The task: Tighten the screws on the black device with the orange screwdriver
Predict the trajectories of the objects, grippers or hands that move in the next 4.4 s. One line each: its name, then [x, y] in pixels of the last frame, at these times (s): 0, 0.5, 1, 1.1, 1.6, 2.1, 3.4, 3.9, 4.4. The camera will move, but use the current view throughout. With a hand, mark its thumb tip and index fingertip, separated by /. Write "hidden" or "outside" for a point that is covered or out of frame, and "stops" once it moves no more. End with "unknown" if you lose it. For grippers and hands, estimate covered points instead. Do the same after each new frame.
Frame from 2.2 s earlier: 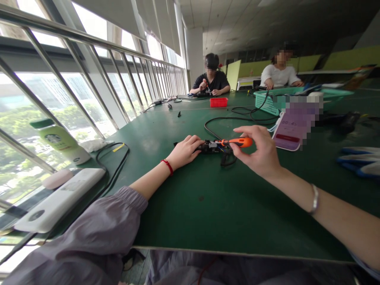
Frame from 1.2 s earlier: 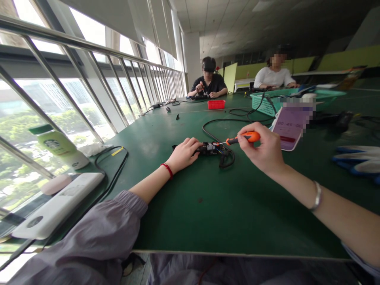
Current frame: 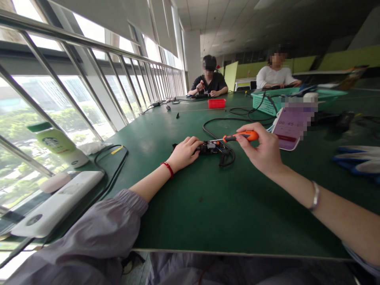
black corded device: [201, 147] [201, 147] [201, 148] [201, 147] [201, 148] [201, 148] [198, 146] [198, 144] [196, 142]
left hand: [199, 151]/[203, 145] [199, 151]/[203, 145] [199, 151]/[204, 145] [199, 151]/[204, 145] [199, 151]/[203, 145] [199, 151]/[203, 144] [199, 151]/[198, 143] [198, 150]/[199, 141] [195, 147]/[197, 138]
right hand: [237, 137]/[238, 135] [238, 138]/[239, 135] [236, 139]/[238, 136] [235, 140]/[236, 137] [240, 135]/[242, 137] [241, 133]/[242, 135] [246, 130]/[243, 129] [249, 130]/[246, 127] [248, 131]/[241, 122]

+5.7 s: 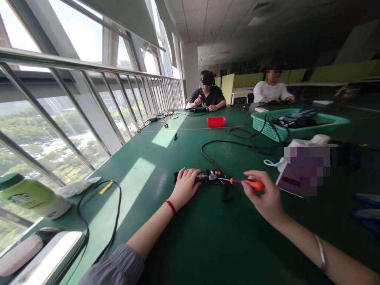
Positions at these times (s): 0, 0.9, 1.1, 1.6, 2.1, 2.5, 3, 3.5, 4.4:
orange and black screwdriver: [240, 183] [233, 156] [234, 156] [234, 156] [233, 156] [233, 158] [239, 169] [243, 183] [245, 185]
black corded device: [201, 177] [202, 164] [202, 164] [202, 165] [202, 165] [202, 164] [201, 167] [201, 175] [202, 176]
left hand: [200, 182]/[202, 173] [202, 170]/[203, 162] [202, 170]/[203, 162] [202, 170]/[203, 162] [202, 170]/[203, 162] [202, 170]/[203, 162] [203, 172]/[201, 165] [202, 179]/[200, 172] [205, 180]/[204, 173]
right hand: [245, 182]/[246, 176] [233, 154]/[237, 152] [235, 151]/[236, 153] [236, 154]/[235, 149] [236, 155]/[235, 148] [235, 151]/[235, 152] [240, 164]/[241, 164] [249, 181]/[249, 179] [247, 185]/[246, 184]

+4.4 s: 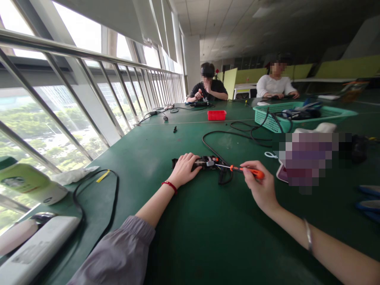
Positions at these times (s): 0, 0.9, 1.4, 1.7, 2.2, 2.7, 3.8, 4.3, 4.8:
right hand: [242, 169]/[242, 168] [245, 166]/[248, 162] [239, 170]/[245, 163] [238, 171]/[241, 167] [239, 171]/[245, 161] [240, 171]/[240, 164] [240, 171]/[246, 159] [238, 172]/[243, 162] [238, 171]/[241, 165]

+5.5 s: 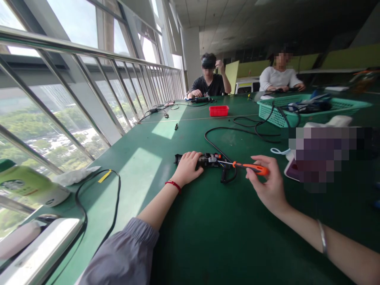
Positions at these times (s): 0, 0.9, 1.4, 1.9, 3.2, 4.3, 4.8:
orange and black screwdriver: [243, 165] [238, 172] [234, 172] [237, 166] [237, 171] [232, 175] [231, 176]
right hand: [247, 170]/[251, 161] [241, 175]/[242, 170] [237, 176]/[238, 167] [247, 166]/[243, 162] [243, 174]/[245, 165] [236, 182]/[230, 176] [235, 183]/[228, 177]

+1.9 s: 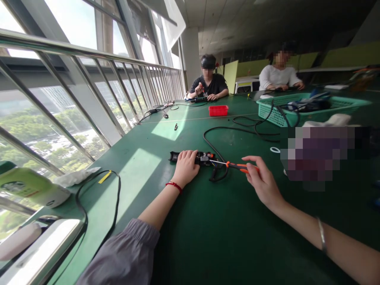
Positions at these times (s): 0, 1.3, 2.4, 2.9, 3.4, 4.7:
orange and black screwdriver: [236, 166] [236, 171] [231, 175] [230, 176] stops
right hand: [246, 166]/[242, 162] [242, 174]/[244, 165] [235, 182]/[229, 176] [234, 183]/[227, 177] [236, 179]/[228, 171] [233, 184]/[230, 167]

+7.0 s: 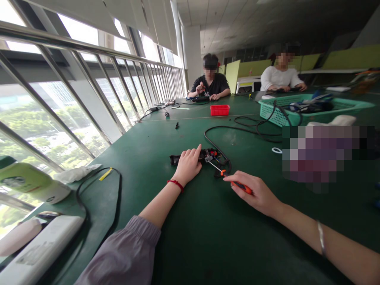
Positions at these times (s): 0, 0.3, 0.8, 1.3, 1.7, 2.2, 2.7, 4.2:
orange and black screwdriver: [229, 177] [235, 174] [236, 171] [235, 173] [238, 171] [237, 174] [239, 168] [239, 170]
right hand: [233, 188]/[224, 181] [239, 182]/[235, 170] [240, 176]/[239, 167] [241, 180]/[240, 166] [244, 176]/[242, 164] [243, 176]/[239, 167] [246, 173]/[245, 163] [243, 175]/[243, 166]

